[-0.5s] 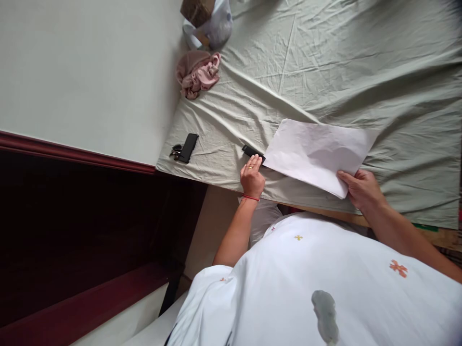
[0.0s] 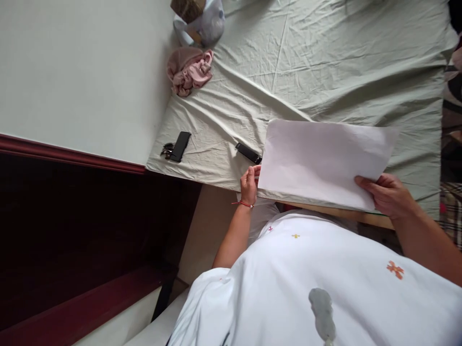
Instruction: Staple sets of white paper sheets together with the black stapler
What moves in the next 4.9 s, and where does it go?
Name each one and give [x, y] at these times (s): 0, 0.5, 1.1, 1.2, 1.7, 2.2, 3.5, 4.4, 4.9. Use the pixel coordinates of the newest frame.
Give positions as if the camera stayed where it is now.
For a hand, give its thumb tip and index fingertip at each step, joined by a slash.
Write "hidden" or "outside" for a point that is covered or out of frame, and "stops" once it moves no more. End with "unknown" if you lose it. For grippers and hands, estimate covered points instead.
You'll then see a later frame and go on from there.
stack of white paper sheets: [325, 162] [312, 164] [308, 162] [308, 162] [310, 163] [315, 159] [323, 153] stops
left hand: [250, 166]/[261, 169] [270, 172]/[270, 178] [265, 172]/[266, 179] [265, 172]/[265, 179] [267, 172]/[266, 175] [269, 173]/[268, 176] [270, 172]/[267, 181] [272, 173]/[269, 178] [270, 170]/[268, 175]

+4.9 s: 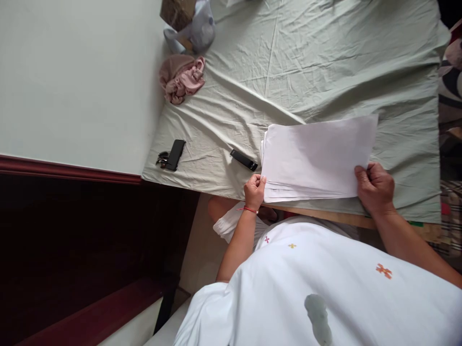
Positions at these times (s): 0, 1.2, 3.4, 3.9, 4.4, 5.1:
stack of white paper sheets: [318, 159] [316, 161] [319, 155] [321, 160] [317, 161] [312, 168]
left hand: [266, 176]/[265, 181] [265, 176]/[265, 179] [265, 178]/[259, 170] [273, 181]/[270, 176] [270, 181]/[263, 169] [272, 187]/[268, 190]
right hand: [355, 168]/[357, 172] [356, 169]/[359, 175] [341, 173]/[343, 163] [336, 173]/[337, 161] [335, 171]/[338, 161] [341, 181]/[342, 179]

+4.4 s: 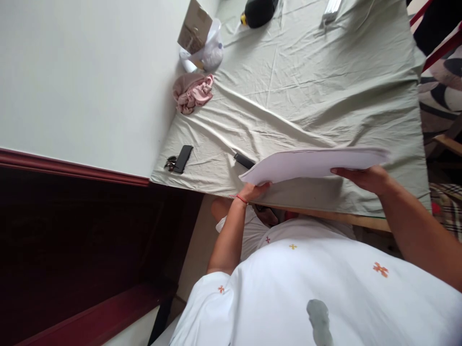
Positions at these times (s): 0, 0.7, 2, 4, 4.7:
stack of white paper sheets: [313, 163] [309, 170] [303, 165] [300, 172] [297, 169]
left hand: [270, 183]/[264, 172] [272, 187]/[269, 191] [253, 178]/[248, 178] [251, 177]/[254, 178] [255, 181]/[254, 178]
right hand: [329, 172]/[332, 163] [336, 181]/[337, 180] unknown

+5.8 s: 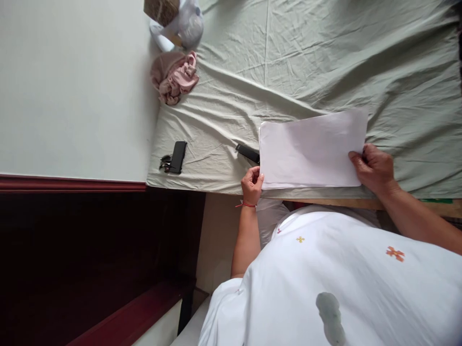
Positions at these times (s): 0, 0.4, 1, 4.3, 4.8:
stack of white paper sheets: [312, 151] [314, 149] [315, 145] [317, 138] [315, 143]
right hand: [350, 155]/[359, 159] [351, 155]/[362, 159] [355, 152]/[367, 157] [358, 148]/[358, 151] unknown

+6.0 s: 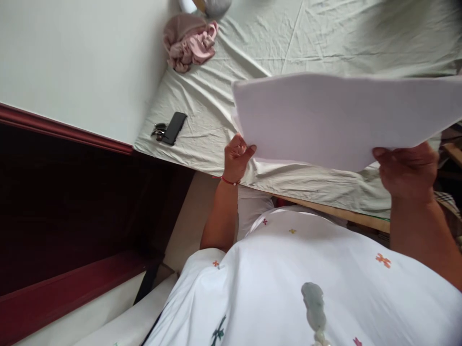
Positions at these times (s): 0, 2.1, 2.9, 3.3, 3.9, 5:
stack of white paper sheets: [339, 117] [316, 154] [310, 153] [312, 149] [313, 147] [316, 158]
left hand: [257, 145]/[251, 140] [276, 165]/[270, 171] [256, 158]/[254, 156] unknown
right hand: [373, 156]/[385, 155] [337, 164]/[344, 164] [330, 167]/[333, 165] [329, 165]/[334, 164] [327, 165]/[332, 163] [343, 179]/[345, 174]

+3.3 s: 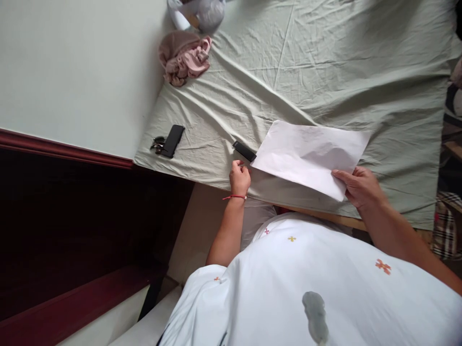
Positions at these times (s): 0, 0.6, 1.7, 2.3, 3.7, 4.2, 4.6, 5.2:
stack of white paper sheets: [310, 157] [311, 154] [315, 166] [312, 162] [320, 157] [320, 158] [321, 157] [324, 155]
right hand: [329, 173]/[333, 171] [326, 172]/[332, 169] [344, 187]/[345, 180] [345, 168]/[350, 172] [355, 168]/[360, 171] [353, 168]/[361, 172] [355, 168]/[361, 172] [358, 166]/[365, 172]

